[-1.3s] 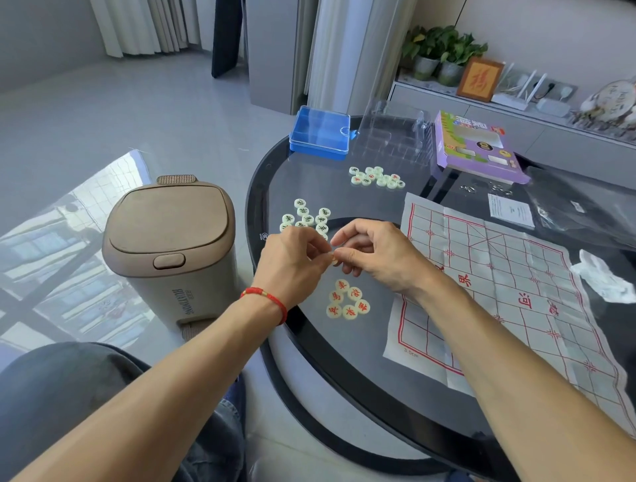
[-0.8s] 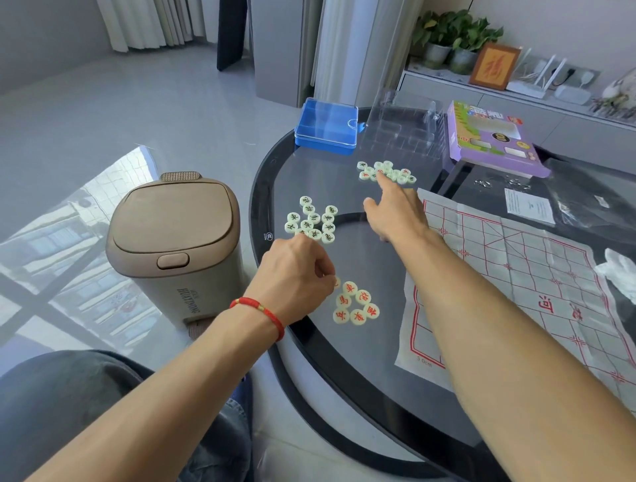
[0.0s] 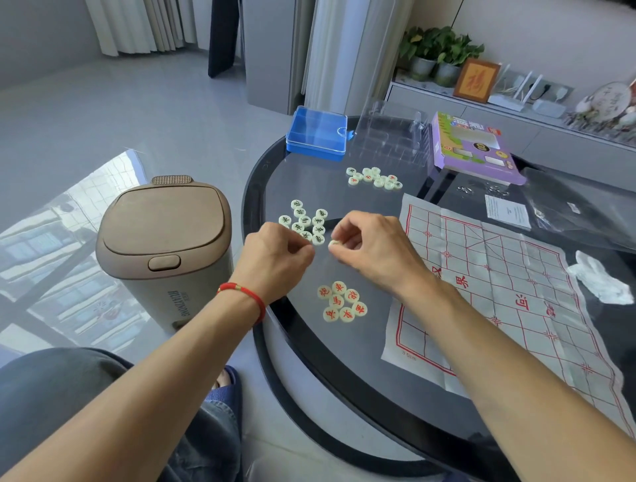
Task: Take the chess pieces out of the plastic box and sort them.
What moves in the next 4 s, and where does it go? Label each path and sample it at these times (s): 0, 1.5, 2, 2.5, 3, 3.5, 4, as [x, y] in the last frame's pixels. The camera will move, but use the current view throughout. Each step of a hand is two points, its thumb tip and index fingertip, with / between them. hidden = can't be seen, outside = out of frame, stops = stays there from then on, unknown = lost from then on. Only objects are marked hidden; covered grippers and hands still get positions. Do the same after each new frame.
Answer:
round chess piece with red character: [335, 244] [327, 248] [324, 261] [321, 273] [318, 286] stops
round chess piece with black character: hidden hidden hidden [394, 188] [353, 253] [327, 255] [324, 232]
left hand: [307, 246]/[312, 257] [330, 242]/[329, 253] [309, 268]/[318, 274] [305, 261]/[318, 264] [308, 266]/[319, 267] [293, 255]/[306, 258] [314, 226]/[307, 203]
right hand: [333, 244]/[336, 241] [325, 260]/[328, 246] [384, 206]/[390, 191] [394, 203]/[394, 193] [352, 254]/[359, 253] [327, 255]/[330, 248] [319, 237]/[327, 229]

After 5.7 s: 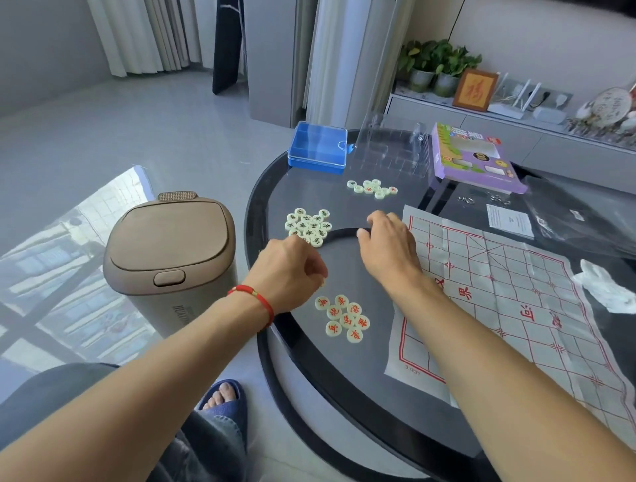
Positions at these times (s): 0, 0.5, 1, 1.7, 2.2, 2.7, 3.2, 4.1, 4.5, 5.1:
round chess piece with red character: [323, 281] [328, 295] stops
round chess piece with red character: hidden hidden [341, 264] [326, 281] [315, 293] stops
round chess piece with red character: hidden hidden hidden hidden [362, 210] [337, 256] [349, 284] [346, 292] stops
round chess piece with red character: hidden hidden [391, 190] [391, 190] [391, 190] [391, 190] [391, 190] [366, 249] [337, 251] hidden
left hand: [316, 270]/[326, 270] [321, 275]/[333, 279] [314, 255]/[325, 250] [306, 271]/[319, 274] [298, 262]/[310, 272] [334, 256]/[338, 262] [338, 272]/[351, 276] [320, 257]/[338, 254] [336, 245]/[335, 248] [321, 273]/[333, 278]
right hand: [364, 225]/[371, 218] [366, 205]/[381, 202] [343, 251]/[347, 248] [365, 211]/[370, 192] [361, 212]/[366, 211] [336, 268]/[339, 253] [382, 209]/[387, 195] [364, 249]/[376, 254] [342, 247]/[336, 259] [381, 201]/[387, 198]

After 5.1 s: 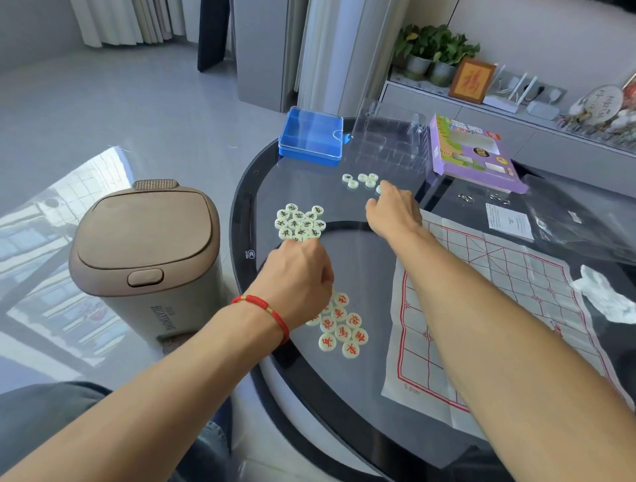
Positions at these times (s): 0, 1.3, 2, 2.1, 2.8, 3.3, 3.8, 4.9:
round chess piece with red character: [379, 189] [340, 286] stops
round chess piece with red character: [353, 184] [353, 184] [355, 250] [350, 252] [330, 277] [316, 294] stops
round chess piece with black character: [347, 178] [347, 178] [347, 178] [347, 178] [347, 178] [350, 225] [306, 250] [285, 244]
round chess piece with black character: hidden hidden hidden hidden hidden [370, 186] [370, 186] [357, 227]
left hand: [314, 278]/[328, 284] [311, 251]/[322, 244] [314, 240]/[324, 234] [326, 242]/[331, 238] [303, 275]/[315, 278] [291, 247]/[308, 249] [309, 247]/[306, 255] [281, 228]/[281, 234]
right hand: [379, 198]/[384, 194] [355, 201]/[361, 177] [358, 237]/[358, 238] [353, 242]/[353, 240] [344, 188]/[355, 165] [349, 225]/[353, 222] [304, 256]/[301, 231] [358, 228]/[363, 231]

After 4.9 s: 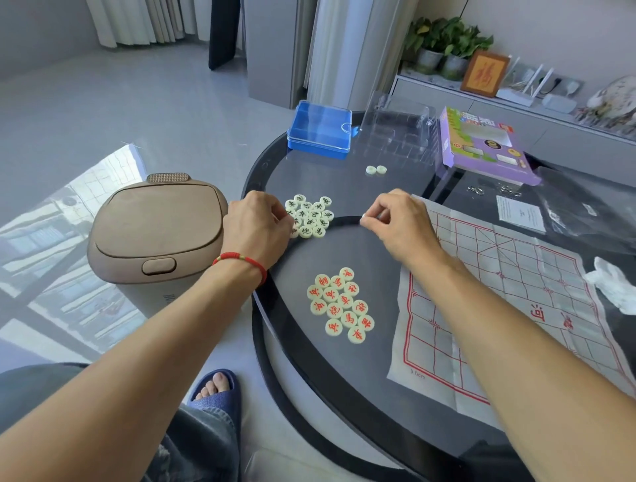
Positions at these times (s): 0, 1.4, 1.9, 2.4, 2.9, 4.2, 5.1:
round chess piece with black character: [365, 217] [295, 236] hidden hidden hidden hidden hidden
round chess piece with red character: [371, 170] [369, 174] [350, 235] [307, 269] hidden [310, 278] [310, 278]
round chess piece with red character: [382, 169] [382, 169] [382, 169] [382, 169] [377, 172] [335, 236] [301, 290]
left hand: [289, 217]/[289, 223] [298, 230]/[284, 236] [310, 225]/[302, 238] [303, 262]/[308, 261] [299, 258]/[299, 271] [335, 231]/[332, 234] [297, 257]/[296, 257]
right hand: [366, 218]/[371, 221] [360, 185]/[372, 176] [354, 226]/[356, 226] [372, 208]/[375, 198] [381, 180]/[378, 177] [338, 227]/[336, 247] [346, 230]/[326, 230]

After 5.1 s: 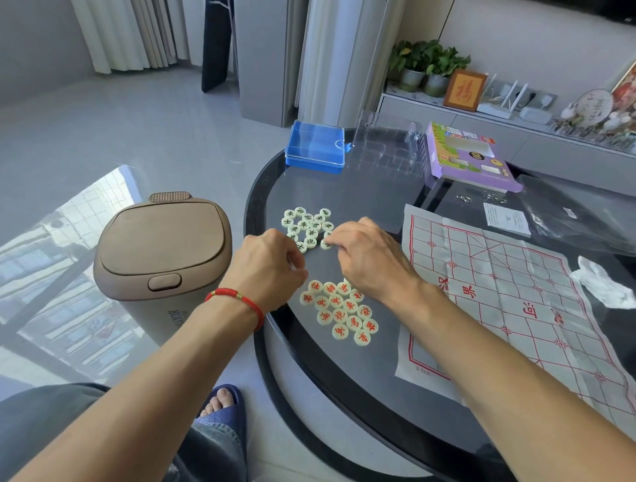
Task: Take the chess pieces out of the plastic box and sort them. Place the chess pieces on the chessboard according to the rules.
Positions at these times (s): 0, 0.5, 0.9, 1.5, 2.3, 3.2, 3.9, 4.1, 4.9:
round chess piece with black character: [326, 244] [346, 255] [461, 238] [502, 265] stops
round chess piece with black character: hidden [360, 254] [421, 262] [516, 274] stops
round chess piece with black character: hidden [328, 226] [328, 226] [328, 226] [360, 226] [455, 252] stops
round chess piece with black character: hidden hidden hidden hidden [320, 220] [322, 223] [417, 228] [503, 250] [490, 259]
left hand: [302, 267]/[301, 267] [285, 242]/[282, 223] [290, 242]/[288, 216] [275, 243]/[270, 225] stops
right hand: [347, 239]/[327, 240] [347, 254]/[342, 245] [455, 237]/[460, 239] [332, 232]/[330, 207] [363, 224]/[358, 221] [338, 233]/[319, 219] [414, 230]/[418, 231] [502, 252]/[506, 252] [334, 241]/[310, 236]

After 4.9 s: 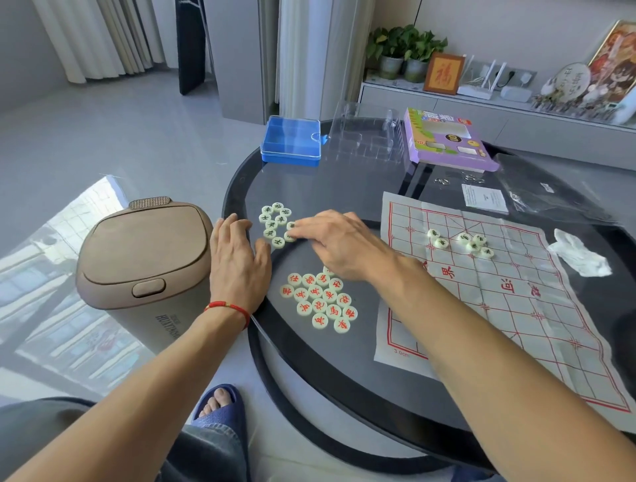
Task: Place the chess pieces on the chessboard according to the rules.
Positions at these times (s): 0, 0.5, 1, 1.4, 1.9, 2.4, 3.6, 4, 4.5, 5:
round chess piece with black character: [289, 237] [331, 236] [442, 223] [441, 232] stops
round chess piece with black character: [291, 226] [348, 231] [404, 236] [448, 240] [451, 241] stops
round chess piece with black character: hidden [281, 219] [281, 219] [281, 219] [281, 219] [281, 219] [447, 241] [446, 246] [444, 252] [444, 252]
round chess piece with black character: [278, 242] [278, 242] [278, 242] [278, 242] [278, 242] [278, 242] [278, 242] [278, 242] [277, 242] [320, 236]
round chess piece with black character: [269, 233] [269, 233] [269, 233] [269, 233] [269, 233] [269, 233] [269, 233] [269, 233] [270, 233] [332, 236]
right hand: [311, 232]/[287, 229] [333, 236]/[330, 230] [443, 224]/[449, 229] [461, 223]/[454, 235] [463, 237]/[448, 235] [315, 222]/[295, 214] [454, 246]/[449, 238] [403, 244]/[398, 236] [275, 244]/[265, 229] [321, 239]/[319, 223]

